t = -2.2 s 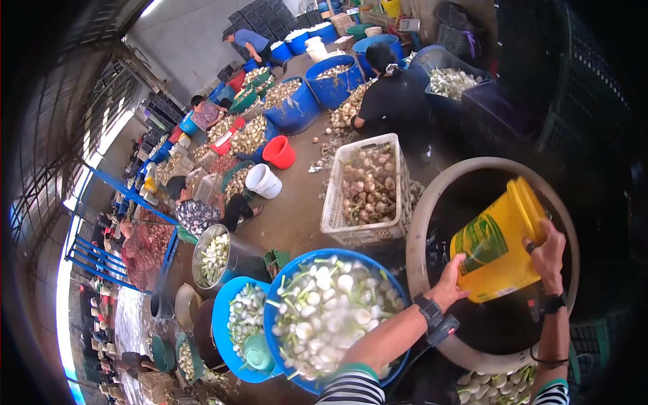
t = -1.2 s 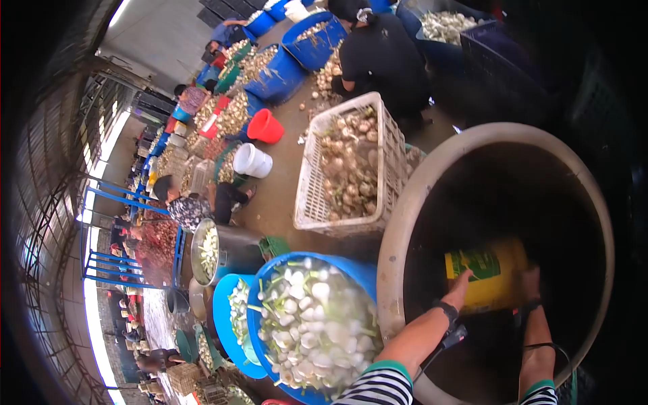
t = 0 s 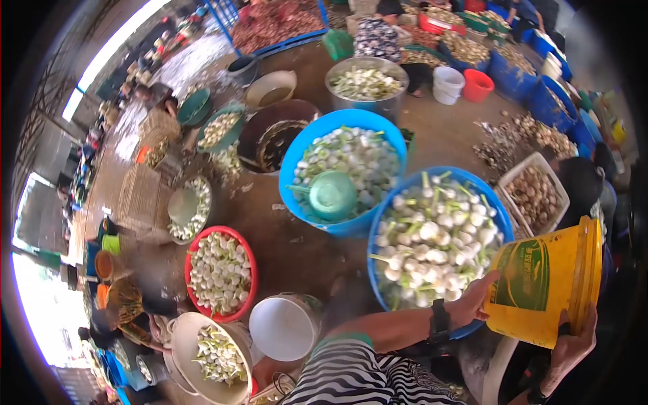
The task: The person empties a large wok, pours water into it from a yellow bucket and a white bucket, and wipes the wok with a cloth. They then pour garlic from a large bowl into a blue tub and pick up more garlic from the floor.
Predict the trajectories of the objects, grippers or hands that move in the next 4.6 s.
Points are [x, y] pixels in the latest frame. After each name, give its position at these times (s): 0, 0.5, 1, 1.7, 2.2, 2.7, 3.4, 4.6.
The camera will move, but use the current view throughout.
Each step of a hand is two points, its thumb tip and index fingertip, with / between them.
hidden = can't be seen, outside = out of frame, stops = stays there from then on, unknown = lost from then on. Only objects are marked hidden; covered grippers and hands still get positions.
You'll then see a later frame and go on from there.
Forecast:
yellow bucket with green label: [543, 283] [321, 181] [220, 171] [188, 128] [194, 132] [192, 135] [190, 136] [190, 127]
left hand: [498, 269]/[504, 288] [282, 224]/[307, 237] [211, 216]/[225, 216] [180, 160]/[189, 157] [188, 156]/[194, 153] [182, 154]/[189, 158] [185, 155]/[185, 156] [180, 153]/[185, 151]
right hand: [573, 318]/[592, 301] [331, 209]/[332, 175] [209, 175]/[206, 159] [181, 126]/[179, 121] [190, 126]/[190, 124] [190, 128]/[190, 125] [189, 127]/[190, 124] [183, 122]/[183, 119]

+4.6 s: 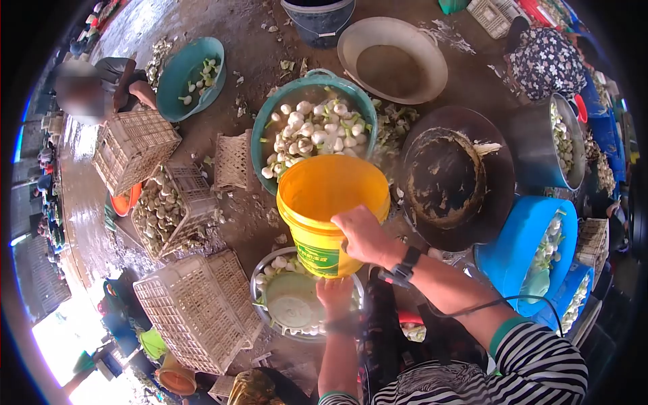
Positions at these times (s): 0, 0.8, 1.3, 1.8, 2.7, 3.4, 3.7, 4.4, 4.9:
yellow bucket with green label: [332, 214] [566, 316] [560, 364] [521, 394] outside outside outside hidden hidden
left hand: [319, 278]/[334, 272] [409, 321]/[413, 320] [477, 332]/[475, 326] [535, 294]/[534, 298] [540, 345]/[537, 339] [538, 351]/[535, 345] [532, 346]/[526, 341] [416, 344]/[415, 342] [382, 286]/[376, 281]
right hand: [344, 237]/[340, 227] [545, 349]/[556, 341] [548, 374]/[555, 372] [514, 400]/[516, 402] outside outside outside [527, 343]/[525, 342] [477, 261]/[470, 259]

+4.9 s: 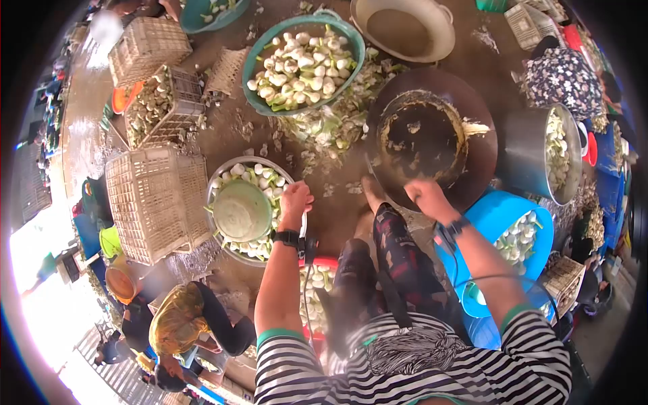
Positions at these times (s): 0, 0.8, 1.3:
garlic bulb with green stalk: hidden [338, 143] [322, 172]
left hand: [306, 188]/[305, 184] [338, 153]/[329, 149] [315, 170]/[321, 172]
right hand: [415, 196]/[408, 191] [348, 146]/[347, 143] [337, 125]/[334, 114]

